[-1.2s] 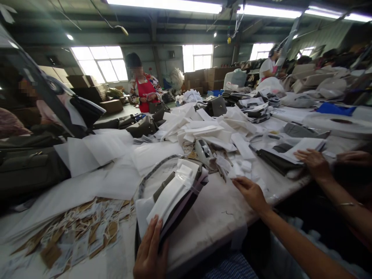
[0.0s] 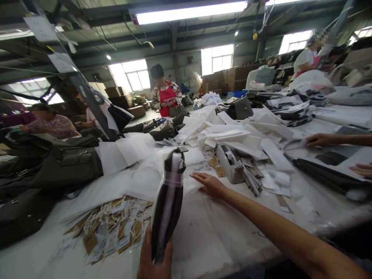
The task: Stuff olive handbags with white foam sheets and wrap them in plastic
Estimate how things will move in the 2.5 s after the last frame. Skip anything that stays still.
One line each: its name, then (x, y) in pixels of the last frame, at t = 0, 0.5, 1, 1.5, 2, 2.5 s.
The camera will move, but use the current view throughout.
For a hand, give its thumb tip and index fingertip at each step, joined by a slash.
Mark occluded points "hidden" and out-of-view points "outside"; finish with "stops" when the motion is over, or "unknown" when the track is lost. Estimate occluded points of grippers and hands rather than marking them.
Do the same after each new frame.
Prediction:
olive handbag with white foam: (169, 203) (174, 203) (181, 201) (185, 200) (186, 201) (186, 203)
clear plastic strip: (213, 221) (219, 214) (211, 211) (209, 220) (213, 244) (209, 241)
left hand: (164, 235)/(145, 226) (166, 236)/(150, 225) (171, 238)/(158, 224) (174, 238)/(163, 222) stops
right hand: (201, 189)/(190, 178) (196, 173)/(194, 168) (218, 234)/(212, 207) (215, 262)/(207, 237) (198, 227)/(192, 208) (202, 211)/(202, 192)

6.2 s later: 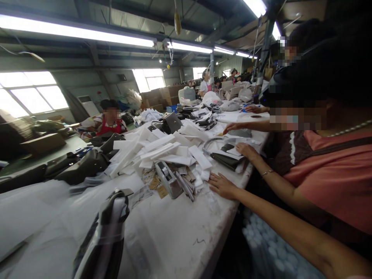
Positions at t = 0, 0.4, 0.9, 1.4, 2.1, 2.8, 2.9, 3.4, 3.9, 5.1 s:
olive handbag with white foam: hidden hidden hidden (85, 269) outside (146, 277) (146, 274) (152, 267) (153, 271) (154, 259)
clear plastic strip: (144, 244) (144, 244) (144, 244) (144, 244) (144, 244) (133, 239) (132, 238) (126, 274) outside outside
right hand: (210, 187)/(204, 181) (202, 184)/(200, 178) (202, 191)/(201, 187) (207, 205)/(206, 205) outside unknown

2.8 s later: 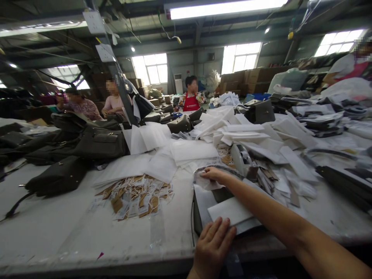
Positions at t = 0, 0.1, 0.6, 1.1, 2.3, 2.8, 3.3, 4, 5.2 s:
olive handbag with white foam: (228, 208) (228, 206) (234, 207) (235, 209) (230, 204) (234, 205) stops
clear plastic strip: (212, 182) (210, 182) (217, 196) (229, 232) (225, 232) (224, 240) (226, 242) (235, 260) (219, 215)
left hand: (227, 238)/(236, 228) (227, 238)/(236, 228) (226, 238)/(234, 227) (223, 238)/(225, 228) (217, 231)/(226, 220) (216, 231)/(224, 218) (216, 231)/(225, 218) (215, 229)/(226, 220) (217, 234)/(222, 227)

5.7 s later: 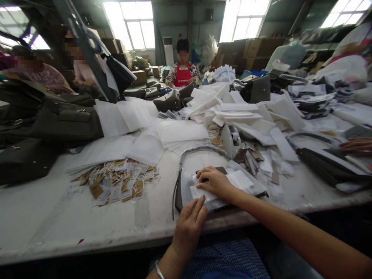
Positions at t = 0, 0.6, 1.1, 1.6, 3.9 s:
left hand: (203, 214)/(207, 208) (197, 212)/(206, 198) (198, 211)/(205, 199) (197, 212)/(205, 200) (201, 212)/(209, 205)
right hand: (198, 186)/(200, 185) (240, 135)/(240, 138) (242, 131)/(240, 136) (248, 158)/(249, 160) (199, 191)/(200, 187)

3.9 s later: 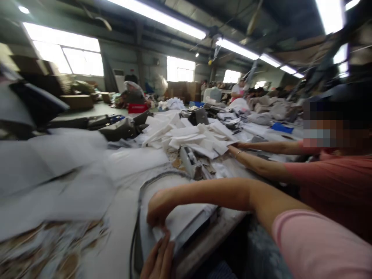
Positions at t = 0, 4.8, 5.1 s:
right hand: (163, 228)/(163, 223) (155, 192)/(152, 195) (188, 186)/(184, 180)

